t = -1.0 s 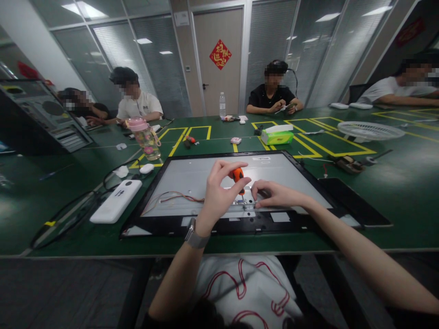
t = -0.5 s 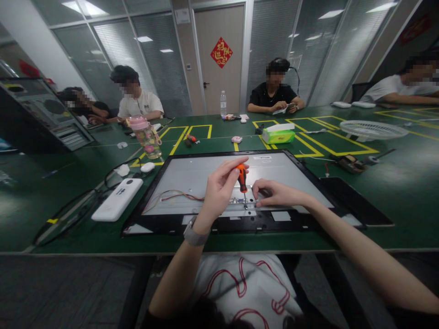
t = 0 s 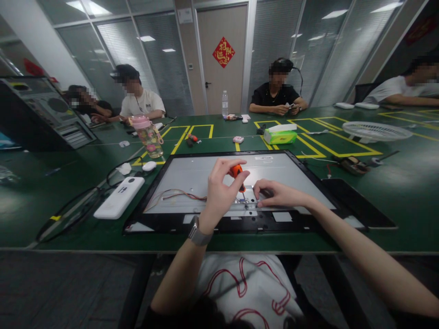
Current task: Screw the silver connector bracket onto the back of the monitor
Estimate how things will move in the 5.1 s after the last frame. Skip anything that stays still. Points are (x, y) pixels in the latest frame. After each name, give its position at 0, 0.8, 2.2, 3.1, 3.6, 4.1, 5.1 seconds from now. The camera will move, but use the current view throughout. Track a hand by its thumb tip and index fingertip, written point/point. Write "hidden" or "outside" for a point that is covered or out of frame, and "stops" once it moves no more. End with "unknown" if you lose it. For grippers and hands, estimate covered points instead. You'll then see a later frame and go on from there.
left hand: (246, 172)/(247, 163) (238, 168)/(249, 159) (236, 167)/(245, 156) (239, 168)/(244, 158) (245, 171)/(247, 163) (233, 166)/(242, 155) (242, 170)/(247, 161)

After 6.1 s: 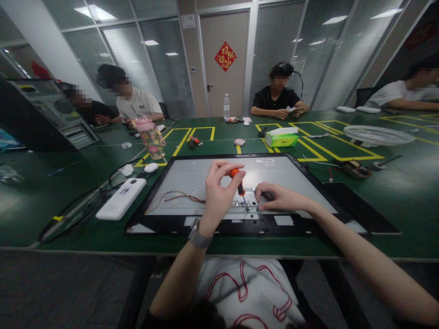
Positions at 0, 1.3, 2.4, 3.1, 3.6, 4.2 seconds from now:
left hand: (241, 171)/(243, 168) (245, 174)/(248, 168) (238, 171)/(244, 159) stops

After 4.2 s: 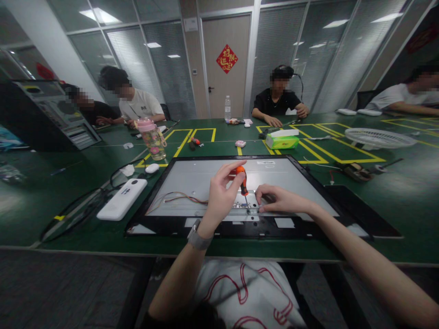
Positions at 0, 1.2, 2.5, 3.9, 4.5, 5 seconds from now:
orange and black screwdriver: (244, 186) (241, 186) (244, 185) (215, 185) (210, 189) (212, 188)
left hand: (242, 173)/(247, 163) (239, 173)/(243, 159) (245, 177)/(246, 162) (216, 178)/(213, 166) (213, 176)/(210, 171) (208, 174)/(212, 172)

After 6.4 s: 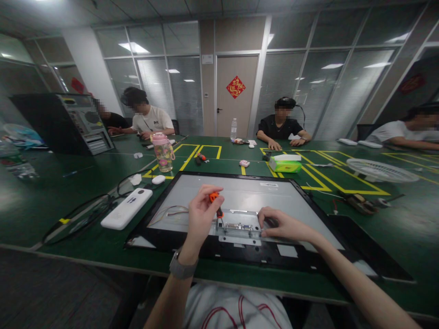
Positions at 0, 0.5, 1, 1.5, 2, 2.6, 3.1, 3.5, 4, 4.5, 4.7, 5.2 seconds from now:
left hand: (221, 196)/(221, 191) (215, 193)/(224, 185) (220, 196)/(221, 187) (221, 195)/(219, 187) (216, 192)/(220, 184) (221, 195)/(219, 185) (219, 194)/(221, 185) (219, 194)/(217, 188) (211, 191)/(218, 182) (215, 191)/(217, 184) (212, 190)/(217, 181) (222, 196)/(222, 184)

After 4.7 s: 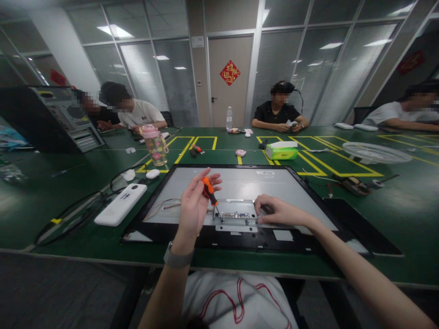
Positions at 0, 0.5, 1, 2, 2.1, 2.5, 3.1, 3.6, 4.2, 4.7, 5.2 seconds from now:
left hand: (205, 181)/(210, 172) (215, 187)/(214, 174) (212, 185)/(210, 179) (202, 182)/(210, 175) (202, 182)/(209, 175) (205, 183)/(210, 174) (210, 187)/(213, 181) (210, 191)/(215, 187) (200, 185)/(208, 180) (209, 191)/(222, 187) (197, 183)/(205, 182)

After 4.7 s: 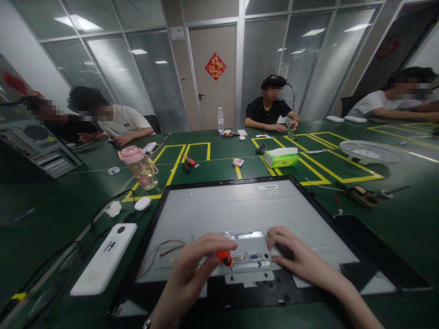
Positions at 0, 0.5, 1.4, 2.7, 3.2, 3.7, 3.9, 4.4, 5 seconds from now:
orange and black screwdriver: (228, 260) (215, 252) (220, 252) (223, 261) (221, 256) (219, 257) (218, 256) (219, 261) (219, 263)
left hand: (218, 257)/(234, 251) (200, 238)/(209, 230) (206, 239)/(215, 224) (209, 247)/(215, 231) (212, 242)/(213, 225) (208, 242)/(211, 226) (209, 242)/(208, 226) (215, 244)/(211, 237) (209, 246)/(211, 236)

